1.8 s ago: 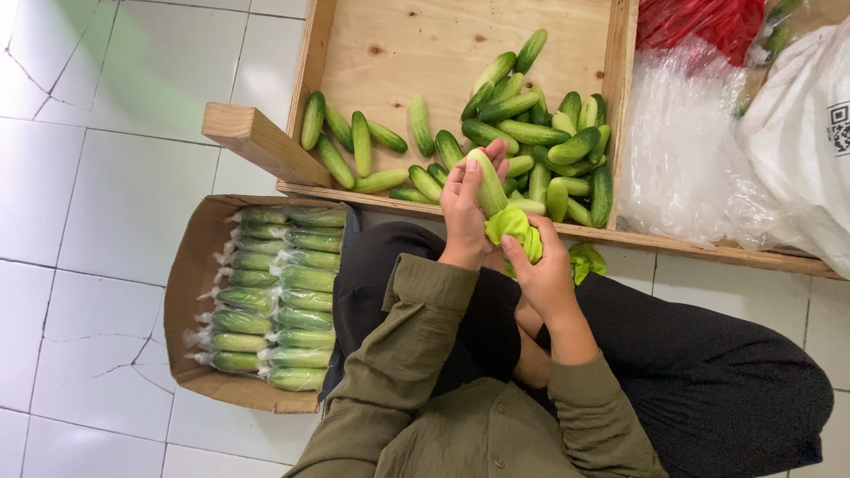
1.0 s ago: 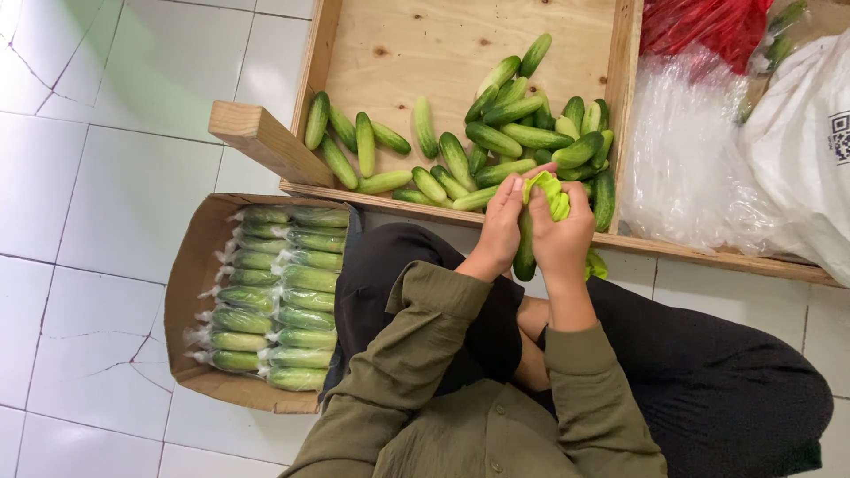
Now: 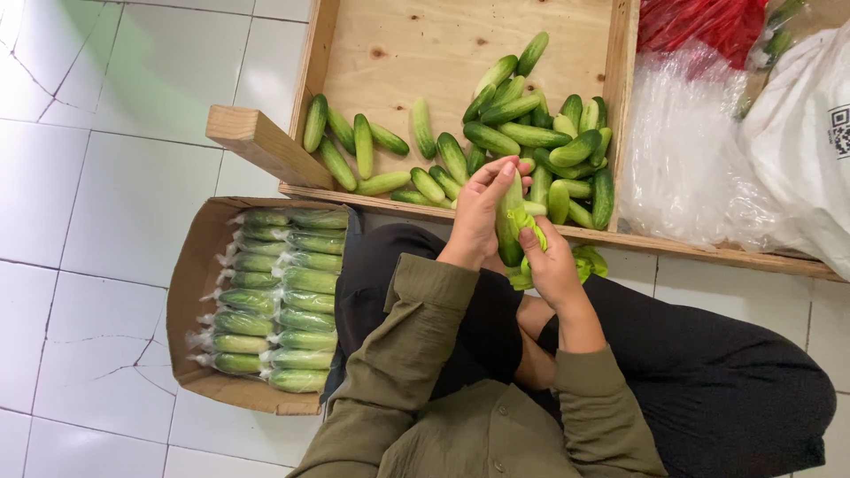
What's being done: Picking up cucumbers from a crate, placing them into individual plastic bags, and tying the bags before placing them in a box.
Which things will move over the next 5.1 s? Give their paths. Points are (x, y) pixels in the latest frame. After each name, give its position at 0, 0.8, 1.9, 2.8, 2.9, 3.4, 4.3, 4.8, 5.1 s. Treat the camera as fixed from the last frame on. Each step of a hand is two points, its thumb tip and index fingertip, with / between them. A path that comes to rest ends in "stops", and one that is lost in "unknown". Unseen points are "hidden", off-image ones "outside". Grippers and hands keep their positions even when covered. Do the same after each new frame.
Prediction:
pale green cucumber with dark end: (510, 219) (480, 190) (620, 284) (636, 284) (637, 283) (713, 286) (715, 307) (724, 288) (735, 281)
lime green cloth: (529, 242) (510, 229) (588, 304) stops
clear plastic bag: hidden hidden hidden hidden hidden (665, 217) (620, 295) (551, 252) (572, 264)
left hand: (511, 166)/(514, 157) (452, 149)/(456, 145) (619, 214)/(620, 214) (645, 181)/(627, 182) (643, 185)/(633, 188) (634, 265)/(632, 273) (576, 299)/(576, 270) (560, 244)/(549, 231) (561, 256)/(549, 258)
right hand: (523, 217)/(514, 223) (502, 229)/(511, 220) (609, 305)/(615, 295) (627, 303)/(626, 289) (627, 303)/(628, 290) (686, 289)/(683, 286) (643, 311)/(677, 301) (683, 312)/(726, 275) (734, 321)/(787, 296)

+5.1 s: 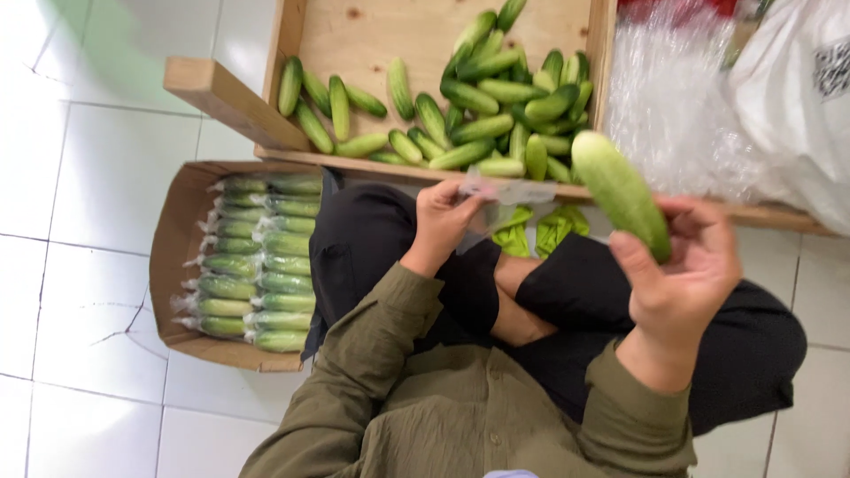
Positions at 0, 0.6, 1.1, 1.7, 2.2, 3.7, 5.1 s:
pale green cucumber with dark end: (620, 195) (595, 219) (561, 215) (488, 223) hidden (453, 204) (457, 233)
clear plastic bag: (502, 202) (494, 204) (514, 220) (498, 220) (479, 226) (427, 156) (441, 183)
left hand: (492, 195)/(481, 197) (491, 197)/(491, 193) (501, 206)/(503, 187) (508, 237)/(498, 213) (512, 232)/(507, 216) (414, 165)/(457, 177) (449, 176)/(469, 180)
right hand: (617, 231)/(665, 205) (601, 234)/(631, 204) (547, 223)/(585, 197) (489, 248)/(524, 174) (495, 214)/(499, 222) (452, 243)/(453, 238) (484, 229)/(486, 204)

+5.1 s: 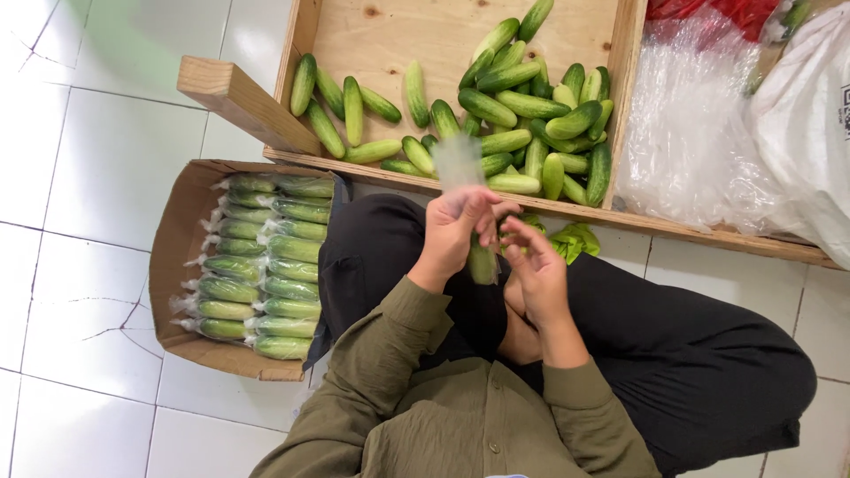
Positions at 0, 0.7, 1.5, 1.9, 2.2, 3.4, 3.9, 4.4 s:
pale green cucumber with dark end: (481, 252) (486, 287) (502, 277) (522, 197) (530, 199) (552, 204) (585, 230) (540, 248)
clear plastic bag: (467, 199) (533, 240) (549, 249) (575, 245) (644, 267) (551, 200) (571, 198) (549, 235)
left hand: (477, 193)/(496, 197) (544, 255)/(528, 273) (538, 260)/(542, 266) (561, 254)/(556, 244) (627, 302)/(615, 280) (536, 184)/(521, 194) (571, 204)/(560, 201) (570, 231)/(563, 216)
right hand: (507, 247)/(509, 220) (528, 236)/(535, 220) (592, 248)/(587, 243) (626, 243)/(629, 248) (680, 244)/(702, 244) (526, 207)/(537, 213) (567, 201)/(569, 211) (573, 213)/(596, 217)

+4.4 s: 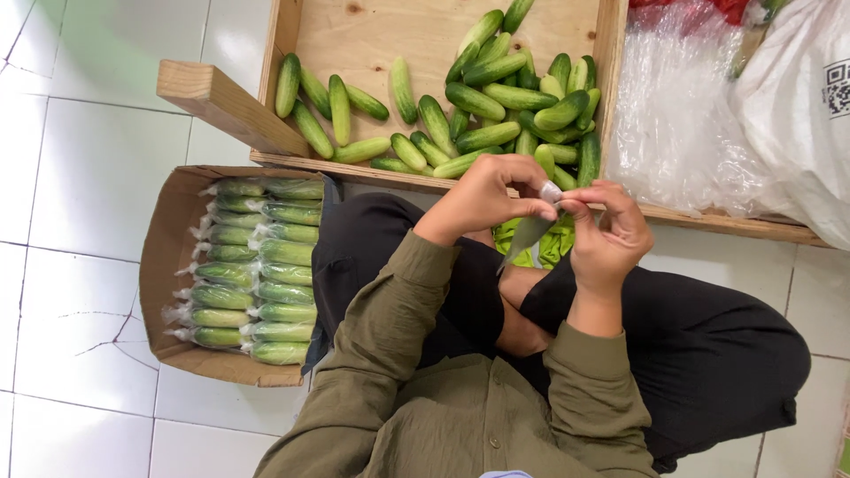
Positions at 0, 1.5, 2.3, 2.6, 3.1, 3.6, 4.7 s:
pale green cucumber with dark end: (527, 234) (517, 221) (517, 236) (510, 236) (449, 198) (263, 226) (281, 358)
clear plastic bag: (535, 220) (525, 206) (551, 190) (541, 187) (443, 183) (253, 223) (277, 357)
left hand: (555, 216)/(548, 201) (545, 167)/(546, 158) (540, 181)/(547, 176) (556, 175)/(550, 166) (408, 133)/(415, 132) (184, 202)/(200, 213) (242, 354)/(242, 356)
right hand: (558, 198)/(581, 200) (551, 192)/(546, 177) (573, 156)/(572, 172) (581, 143)/(580, 160) (456, 224)/(457, 188) (278, 224)/(264, 217) (293, 370)/(288, 348)

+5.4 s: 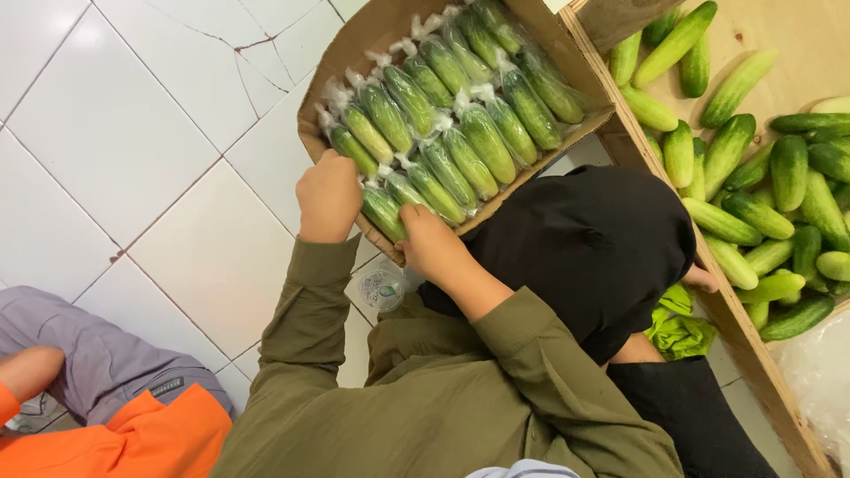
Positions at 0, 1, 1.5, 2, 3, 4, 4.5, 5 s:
lime green cloth: (669, 305) (685, 305) (669, 289) (681, 295) outside outside (827, 312) (840, 332)
small light green cucumber: (769, 285) (769, 285) (769, 285) (769, 285) (804, 301) (773, 311) (784, 249) (812, 277)
left hand: (347, 184)/(345, 186) (745, 252)/(747, 229) (703, 205)/(709, 176) (782, 291)/(805, 269) outside outside/(841, 285) (804, 218)/(838, 230) outside
right hand: (402, 244)/(403, 221) (684, 309)/(700, 301) (653, 293)/(683, 286) (671, 299)/(684, 292) outside outside/(814, 300) (802, 303)/(811, 291) (823, 321)/(811, 305)

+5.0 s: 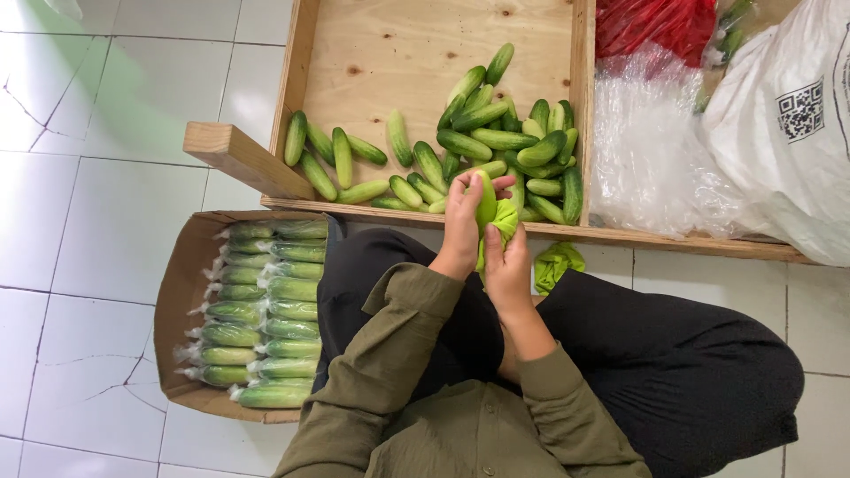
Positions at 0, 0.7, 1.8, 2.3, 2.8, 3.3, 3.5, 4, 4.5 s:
lime green cloth: (502, 220) (516, 226) (475, 205) (506, 173) (487, 199) (533, 165) (523, 167) (485, 174) (521, 162)
small light green cucumber: (483, 202) (503, 200) (467, 188) (491, 208) (480, 183) (515, 203) (509, 201) stops
left hand: (478, 176)/(485, 172) (501, 186)/(507, 175) (453, 175)/(478, 159) (488, 182)/(491, 154) (475, 172)/(476, 153) (512, 187)/(523, 162) (504, 182)/(514, 152) (444, 172)/(476, 146) (495, 178)/(512, 153)
right hand: (491, 224)/(496, 215) (505, 221)/(506, 213) (458, 224)/(470, 186) (522, 169)/(505, 165) (477, 211)/(497, 186) (536, 154)/(525, 168) (537, 158)/(513, 164) (483, 179)/(496, 142) (525, 149)/(519, 152)

